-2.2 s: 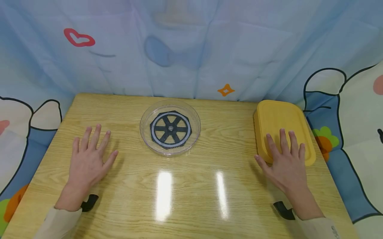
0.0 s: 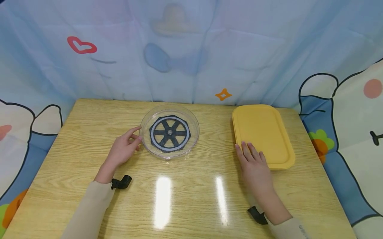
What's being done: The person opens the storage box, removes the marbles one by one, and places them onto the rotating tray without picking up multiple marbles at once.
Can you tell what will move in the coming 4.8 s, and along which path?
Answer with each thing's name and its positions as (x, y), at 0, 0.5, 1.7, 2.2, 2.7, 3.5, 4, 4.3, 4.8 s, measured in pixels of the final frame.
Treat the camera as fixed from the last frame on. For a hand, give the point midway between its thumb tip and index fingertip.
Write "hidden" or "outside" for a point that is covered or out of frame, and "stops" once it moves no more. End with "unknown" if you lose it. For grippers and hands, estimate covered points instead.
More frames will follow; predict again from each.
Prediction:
yellow storage box: (261, 141) (246, 141) (237, 140) stops
yellow box lid: (263, 136) (248, 137) (240, 136) (241, 133) (264, 122) (286, 137) (287, 142) (285, 145) (281, 148)
right hand: (248, 154) (234, 153) (228, 151) (234, 145) (282, 131) (327, 141) (327, 151) (323, 156) (321, 156)

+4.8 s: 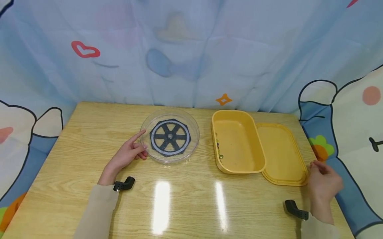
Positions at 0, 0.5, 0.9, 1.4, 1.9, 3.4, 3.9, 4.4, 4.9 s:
pale glass marble: (217, 134) (217, 134) (217, 134) (217, 134) (217, 134) (218, 130) (214, 123) (192, 129) (176, 136)
right hand: (321, 161) (303, 148) (280, 132) (251, 120) (233, 124) (227, 128) (223, 123) (202, 128) (187, 134)

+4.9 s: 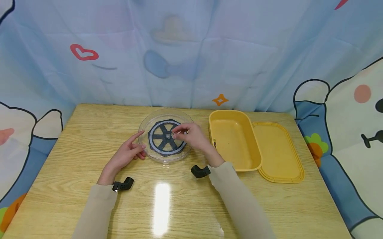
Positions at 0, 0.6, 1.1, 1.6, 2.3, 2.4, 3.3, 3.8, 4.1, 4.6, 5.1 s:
green glass marble: (214, 140) (214, 140) (214, 140) (214, 140) (215, 140) (215, 140) (215, 140) (216, 137) (220, 131) (218, 123) (194, 129)
right hand: (184, 134) (189, 130) (208, 121) (224, 123) (224, 138) (224, 138) (224, 139) (226, 136) (229, 130) (227, 124) (204, 129)

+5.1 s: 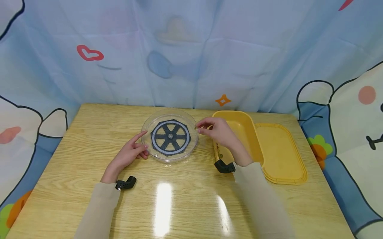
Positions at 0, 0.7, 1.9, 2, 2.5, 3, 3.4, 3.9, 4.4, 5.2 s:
green glass marble: (196, 129) (181, 137) hidden hidden hidden (157, 156) stops
blue glass marble: (217, 144) (217, 144) (217, 144) (217, 144) (217, 144) (218, 145) (218, 145) (218, 143) (221, 132) (196, 135)
right hand: (207, 129) (191, 136) (219, 124) (224, 123) (229, 128) (226, 142) (227, 144) (227, 141) (230, 133) (207, 135)

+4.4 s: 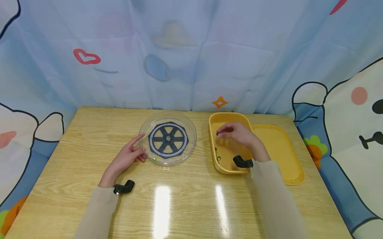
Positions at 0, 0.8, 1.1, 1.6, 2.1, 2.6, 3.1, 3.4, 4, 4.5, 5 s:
blue glass marble: (218, 133) (194, 137) (182, 139) (175, 143) (160, 161) stops
right hand: (227, 134) (205, 137) (192, 139) (185, 143) (188, 142) (207, 129) (225, 129) (227, 137) (226, 148) stops

